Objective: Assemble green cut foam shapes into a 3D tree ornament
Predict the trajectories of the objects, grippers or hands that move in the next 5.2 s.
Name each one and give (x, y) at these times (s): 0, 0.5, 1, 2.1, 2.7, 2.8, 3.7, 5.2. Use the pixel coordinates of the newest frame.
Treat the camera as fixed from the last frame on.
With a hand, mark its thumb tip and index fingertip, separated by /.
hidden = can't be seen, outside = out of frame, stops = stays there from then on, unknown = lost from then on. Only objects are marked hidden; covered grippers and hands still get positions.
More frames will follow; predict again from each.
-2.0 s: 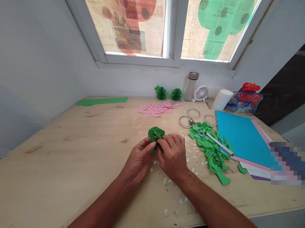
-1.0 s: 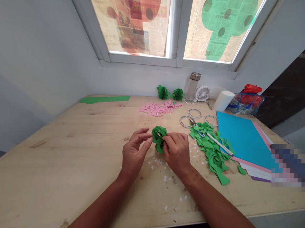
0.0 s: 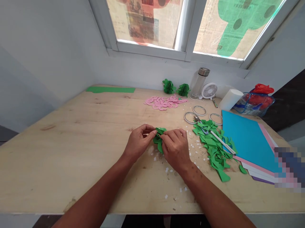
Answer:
left hand: (158, 132)/(157, 133) (157, 135)/(158, 134) (155, 134)/(159, 134) (155, 134)/(158, 133) (154, 135)/(156, 135) (154, 135)/(156, 135) (153, 136)/(156, 137) (153, 133)/(155, 134)
right hand: (164, 139)/(160, 140) (163, 141)/(160, 141) (162, 142)/(157, 143) (161, 142)/(158, 143) (161, 142)/(156, 145) (161, 143)/(156, 144) (161, 145)/(155, 145) (161, 142)/(158, 141)

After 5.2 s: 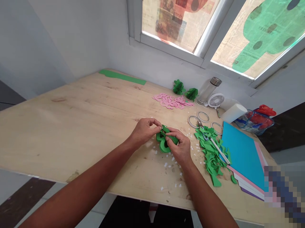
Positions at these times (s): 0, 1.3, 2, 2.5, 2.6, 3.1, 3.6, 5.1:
green layered foam ornament: (164, 139) (170, 137) (169, 138) (169, 138) (168, 139) (169, 138) (167, 140) (173, 127)
left hand: (162, 128)/(162, 130) (166, 129)/(167, 124) (164, 127)/(165, 126) (165, 128)/(164, 128) (164, 129)/(163, 129) (163, 130)/(167, 126) (165, 131)/(164, 132) (173, 132)/(171, 133)
right hand: (167, 138)/(164, 136) (173, 136)/(171, 133) (172, 136)/(170, 133) (172, 136)/(170, 133) (172, 136)/(170, 133) (173, 135)/(170, 133) (170, 136)/(168, 136) (178, 132)/(175, 132)

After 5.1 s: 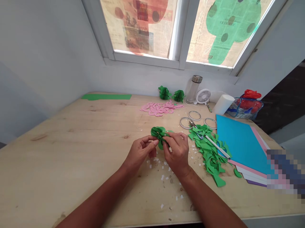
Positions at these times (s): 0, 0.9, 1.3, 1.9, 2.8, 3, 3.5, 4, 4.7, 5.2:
green layered foam ornament: (160, 136) (156, 137) (154, 137) (154, 138) (155, 136) stops
left hand: (159, 142)/(160, 142) (156, 142)/(155, 143) (155, 142)/(153, 143) (156, 141)/(153, 141) stops
right hand: (165, 140)/(162, 140) (159, 146)/(156, 141) (158, 146)/(155, 143) (160, 144)/(155, 138) (162, 143)/(161, 132) stops

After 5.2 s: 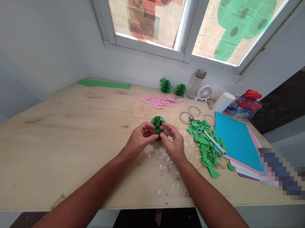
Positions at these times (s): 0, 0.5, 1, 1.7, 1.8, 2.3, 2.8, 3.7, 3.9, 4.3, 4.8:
left hand: (161, 136)/(155, 130) (161, 137)/(155, 130) (160, 135)/(155, 130) (157, 133)/(161, 133) (159, 135)/(161, 133) (157, 132)/(154, 130) (156, 132)/(156, 130) (156, 133)/(159, 134) (156, 133)/(158, 135) stops

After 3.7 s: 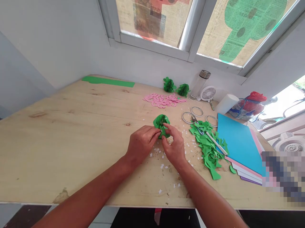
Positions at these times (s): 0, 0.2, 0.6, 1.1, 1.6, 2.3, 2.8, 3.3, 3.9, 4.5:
left hand: (159, 133)/(161, 134) (159, 133)/(160, 134) (158, 133)/(160, 136) (159, 133)/(160, 137) (159, 134)/(160, 138) (159, 134)/(161, 135) (159, 133)/(160, 136) (159, 130)/(159, 133) (160, 128)/(162, 126) (160, 127)/(163, 126)

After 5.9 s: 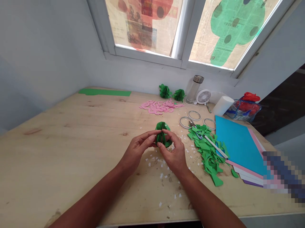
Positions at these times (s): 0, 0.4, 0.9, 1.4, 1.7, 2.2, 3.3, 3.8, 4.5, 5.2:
green layered foam ornament: (163, 134) (164, 134) (162, 135) (160, 143) (156, 146) (155, 144) (154, 145) (153, 139) (157, 141) (156, 146)
left hand: (156, 137)/(161, 133) (159, 138)/(163, 132) (154, 134)/(157, 128) (151, 133)/(154, 131) (151, 137)/(150, 138) (147, 131)/(146, 135) (155, 143)/(155, 133) (151, 135)/(149, 125) (158, 140)/(155, 129) (158, 140)/(158, 134)
right hand: (160, 143)/(162, 131) (159, 143)/(161, 131) (162, 142)/(163, 130) (163, 142)/(163, 131) (164, 140)/(163, 132) (170, 136)/(169, 130) (169, 136)/(167, 131) (168, 134)/(167, 130) (166, 138)/(167, 133) (164, 140)/(164, 135)

